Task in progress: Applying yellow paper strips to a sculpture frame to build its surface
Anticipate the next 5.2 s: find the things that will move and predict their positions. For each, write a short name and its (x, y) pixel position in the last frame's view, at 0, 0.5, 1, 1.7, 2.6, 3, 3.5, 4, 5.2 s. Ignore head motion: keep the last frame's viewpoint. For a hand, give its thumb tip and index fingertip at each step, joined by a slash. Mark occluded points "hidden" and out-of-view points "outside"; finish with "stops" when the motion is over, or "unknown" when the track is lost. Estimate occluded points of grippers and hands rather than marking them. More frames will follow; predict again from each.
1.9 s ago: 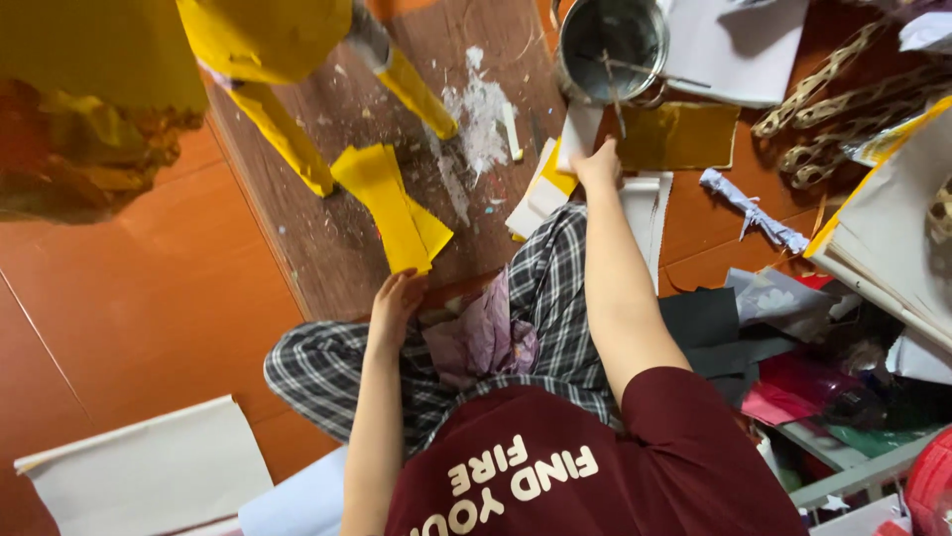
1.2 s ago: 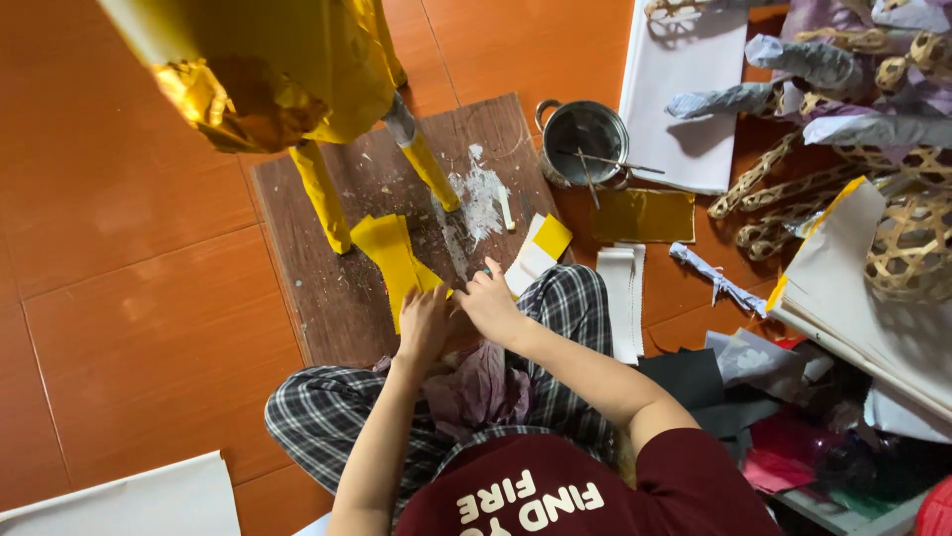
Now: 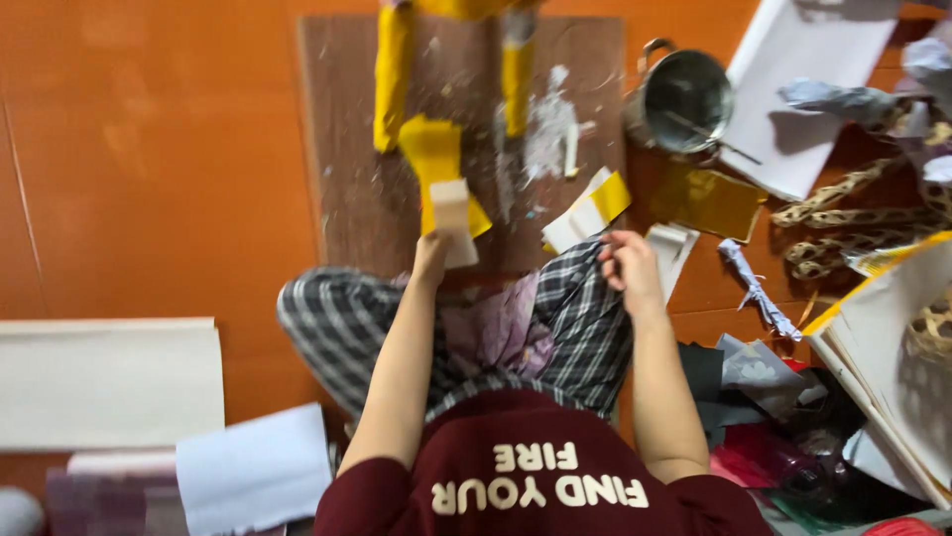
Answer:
yellow paper strip with white back: (452, 222) (453, 222) (447, 208) (479, 234) (480, 234) (481, 231) (454, 166) (491, 189) outside
thin wooden glue stick: (584, 170) (465, 213) (473, 216) (483, 219) (500, 214) (542, 207) (616, 213) (754, 223) (754, 223)
left hand: (451, 236)/(453, 234) (454, 236)/(452, 230) (451, 208)/(444, 207) (476, 239)/(474, 243) (468, 234)/(467, 240) (471, 234)/(472, 235) (434, 172)/(459, 164) (455, 189)/(478, 191) outside
right hand: (611, 251)/(604, 233) (502, 259)/(485, 233) (519, 312)/(503, 297) (517, 264)/(506, 241) (529, 261)/(513, 235) (557, 249)/(545, 231) (637, 235)/(634, 214) (514, 205)/(517, 215) outside

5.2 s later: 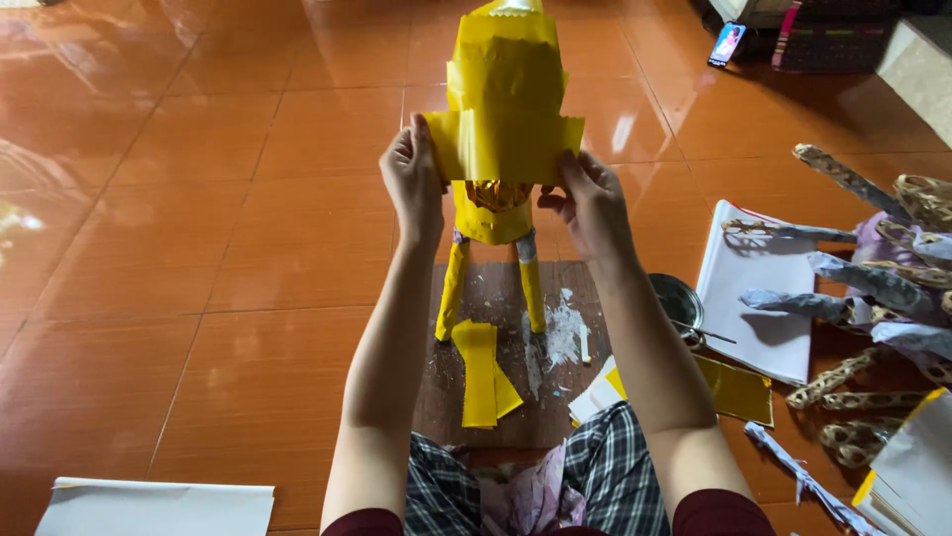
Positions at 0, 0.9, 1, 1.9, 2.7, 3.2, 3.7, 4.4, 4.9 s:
yellow paper-covered horse sculpture: (500, 141) (489, 130) (492, 131) (490, 145) (493, 149) (487, 154) (471, 173) (449, 209) (440, 189)
yellow paper strip with white back: (503, 146) (487, 155) (487, 156) (490, 172) (497, 174) (489, 171) (479, 179) hidden hidden
left hand: (415, 115)/(434, 156) (429, 123)/(446, 140) (432, 123)/(447, 131) (436, 155)/(437, 122) (487, 182)/(450, 143) (430, 166)/(437, 140) (411, 157)/(461, 128) (511, 283)/(471, 271) (492, 247)/(471, 239)
right hand: (567, 153)/(553, 161) (531, 162)/(517, 166) (531, 161)/(510, 165) (547, 155)/(540, 132) (558, 168)/(550, 122) (553, 169)/(557, 127) (528, 168)/(528, 134) (611, 402)/(590, 387) (608, 402)/(581, 390)

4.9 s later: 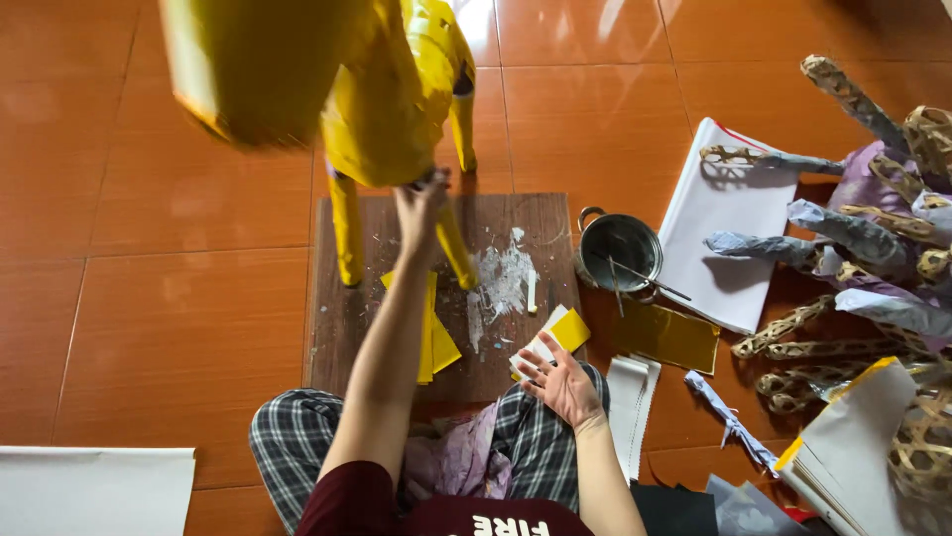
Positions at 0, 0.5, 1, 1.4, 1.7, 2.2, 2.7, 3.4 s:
yellow paper-covered horse sculpture: (379, 97) (460, 219) (462, 231) (434, 244) (389, 296) (402, 284) (429, 220) (454, 219)
left hand: (446, 174)/(421, 163) (382, 294)/(391, 255) (408, 323)/(395, 299) (387, 327)/(382, 328) (376, 362)/(378, 348) (379, 355)/(378, 345) (400, 322)/(363, 289) (393, 340)/(370, 318)
right hand: (566, 346)/(540, 331) (532, 326)/(574, 286) (524, 315)/(536, 298) (541, 303)/(547, 290) (556, 273)/(561, 265) (552, 285)/(556, 283) (547, 320)/(560, 300) (511, 326)/(527, 303)

